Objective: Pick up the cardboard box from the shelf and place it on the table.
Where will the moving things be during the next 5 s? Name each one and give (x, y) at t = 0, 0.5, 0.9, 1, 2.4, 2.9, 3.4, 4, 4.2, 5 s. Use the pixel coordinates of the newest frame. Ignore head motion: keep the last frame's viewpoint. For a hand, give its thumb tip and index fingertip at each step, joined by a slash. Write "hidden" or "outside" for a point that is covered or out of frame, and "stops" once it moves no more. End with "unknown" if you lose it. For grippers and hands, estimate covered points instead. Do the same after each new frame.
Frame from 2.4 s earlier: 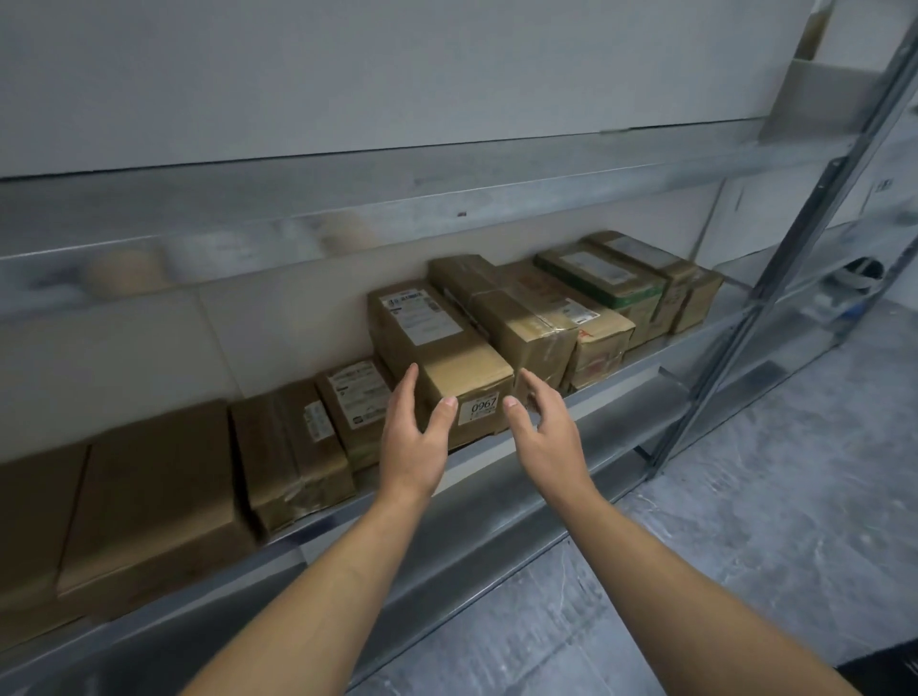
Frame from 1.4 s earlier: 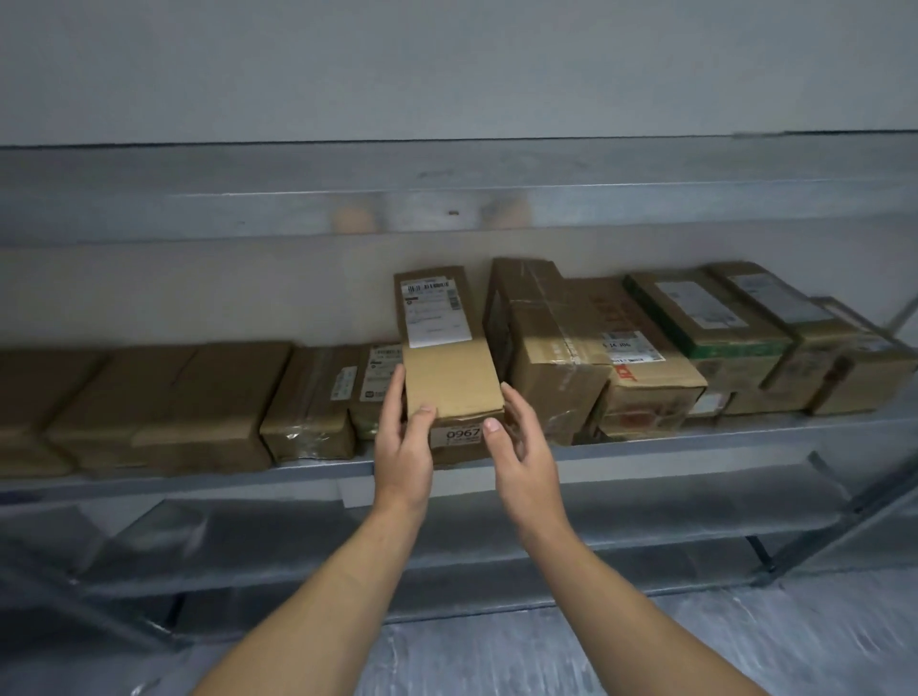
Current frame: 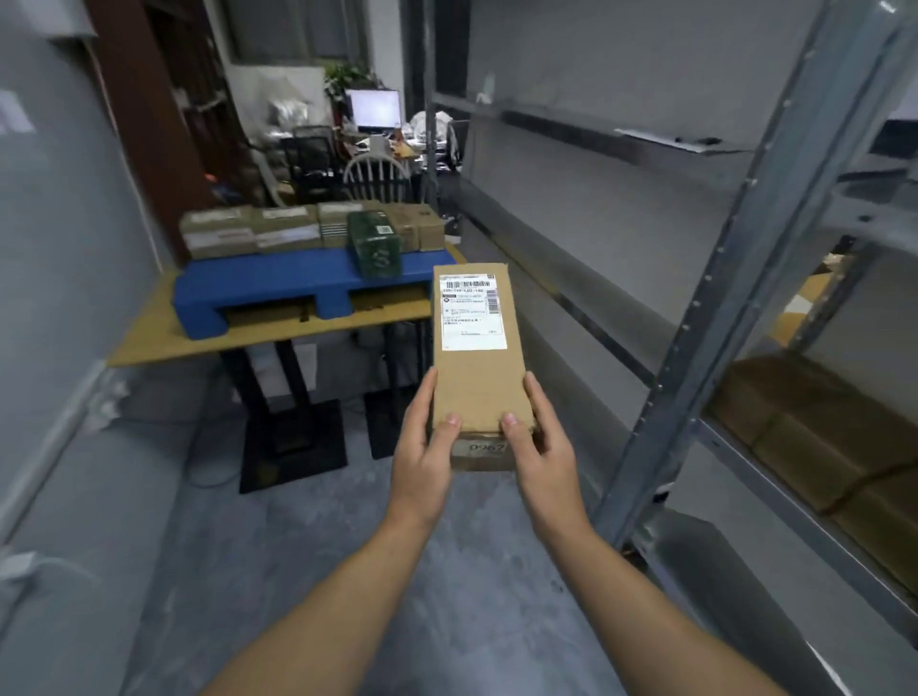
long cardboard box with 0967 sticker: (478, 359) (372, 293) (348, 260) (343, 259) (338, 246) stops
left hand: (456, 412)/(436, 367) (360, 330)/(337, 301) (340, 284)/(321, 265) (335, 279)/(316, 263) (329, 257)/(314, 251) (326, 251)/(313, 246) (325, 247)/(313, 244) (323, 244)/(309, 239) (330, 253)/(321, 245) (434, 297)/(442, 282)
right hand: (503, 414)/(527, 372) (397, 320)/(412, 288) (372, 276)/(379, 255) (366, 272)/(373, 252) (353, 257)/(361, 246) (360, 258)/(366, 249) (359, 259)/(366, 250) (355, 263)/(359, 254) (355, 265)/(361, 256) (456, 312)/(475, 308)

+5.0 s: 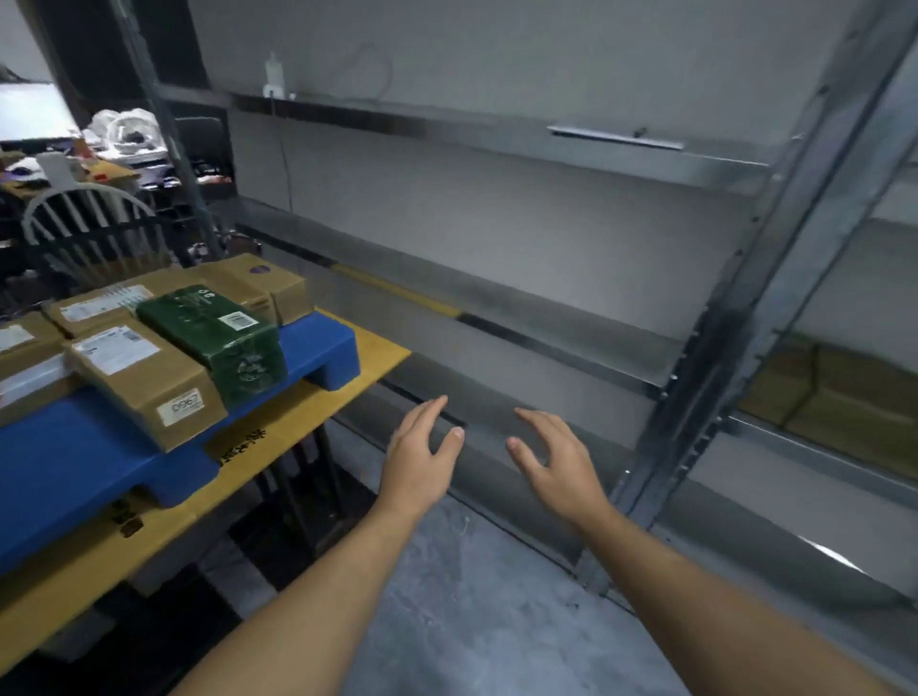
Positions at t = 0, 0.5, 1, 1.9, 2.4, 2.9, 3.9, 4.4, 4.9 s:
taped cardboard box with handwriting on its label: hidden outside outside outside outside outside outside outside (712, 445)
left hand: (459, 428)/(445, 394) (888, 504)/(862, 456) outside outside outside outside outside outside (833, 539)/(713, 511)
right hand: (507, 437)/(514, 413) outside outside outside outside outside outside outside (896, 507)/(803, 437)

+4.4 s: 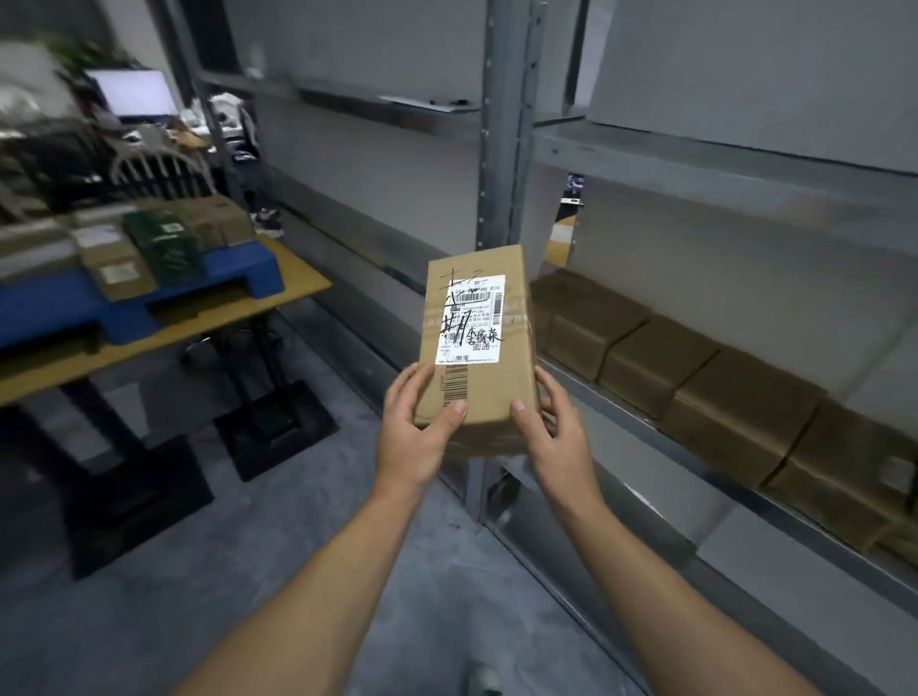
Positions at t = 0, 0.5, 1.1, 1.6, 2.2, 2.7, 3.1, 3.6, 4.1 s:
taped cardboard box with handwriting on its label: (478, 344) (314, 278) (116, 295) outside outside (15, 258) (18, 250) stops
left hand: (466, 402)/(436, 362) (320, 323)/(268, 303) (130, 336)/(78, 332) outside outside (29, 291)/outside (29, 281)/outside (29, 278)/outside (27, 269)/(14, 276)
right hand: (515, 401)/(532, 366) (359, 309)/(367, 284) (182, 317)/(186, 295) (25, 289)/(42, 275) (40, 271)/(52, 261) (65, 275)/(73, 267) (81, 273)/(89, 271) (82, 273)/(89, 270) (75, 280)/(87, 272)

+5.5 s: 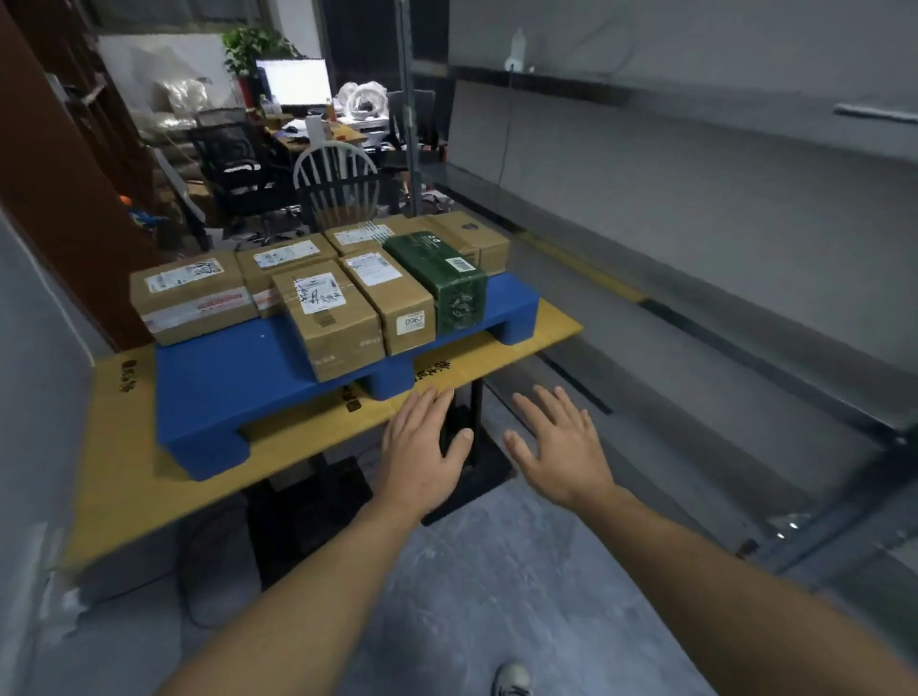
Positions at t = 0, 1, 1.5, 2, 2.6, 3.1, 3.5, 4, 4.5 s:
left hand: (465, 422)/(446, 381) outside unknown
right hand: (509, 426)/(519, 389) outside unknown

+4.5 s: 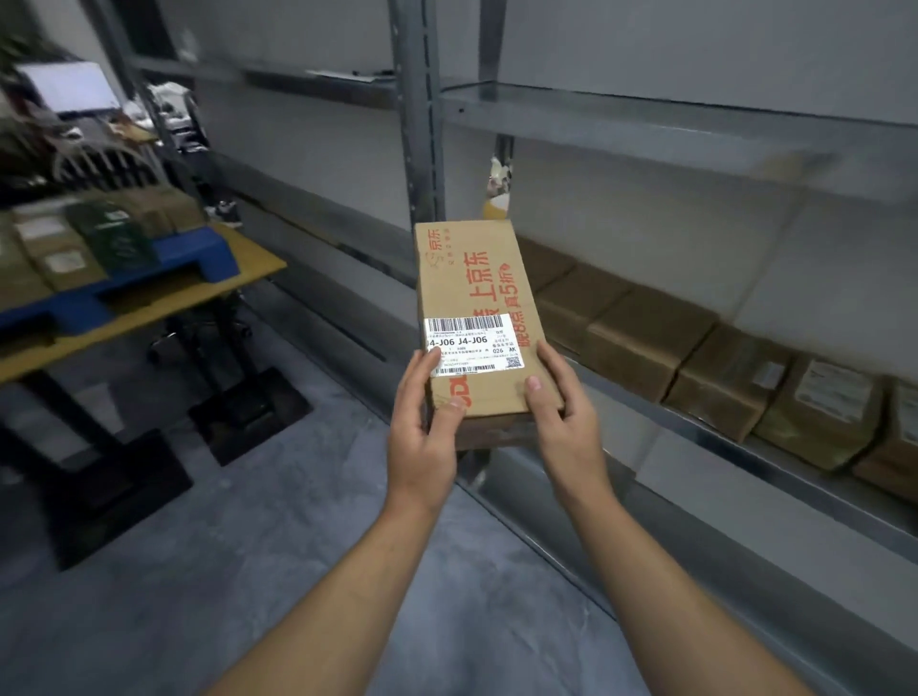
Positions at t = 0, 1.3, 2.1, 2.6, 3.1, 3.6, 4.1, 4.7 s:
cardboard box with red Chinese print: (480, 327) (2, 298) outside outside outside outside outside outside
left hand: (459, 393)/(443, 348) outside outside outside outside outside outside outside
right hand: (528, 374)/(538, 338) (64, 315)/(69, 283) outside outside outside outside outside outside

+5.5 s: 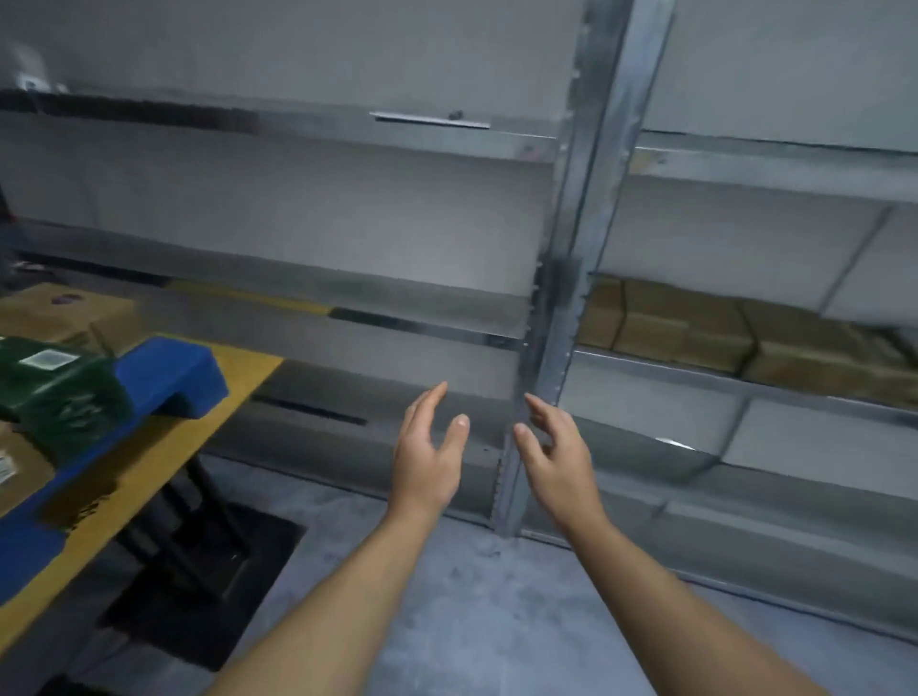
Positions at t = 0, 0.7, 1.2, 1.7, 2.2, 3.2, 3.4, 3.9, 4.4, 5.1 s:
left hand: (461, 417)/(446, 383) (839, 408)/(838, 377) outside outside outside outside outside outside outside outside
right hand: (515, 424)/(523, 397) (907, 443)/outside outside outside outside outside outside outside outside outside

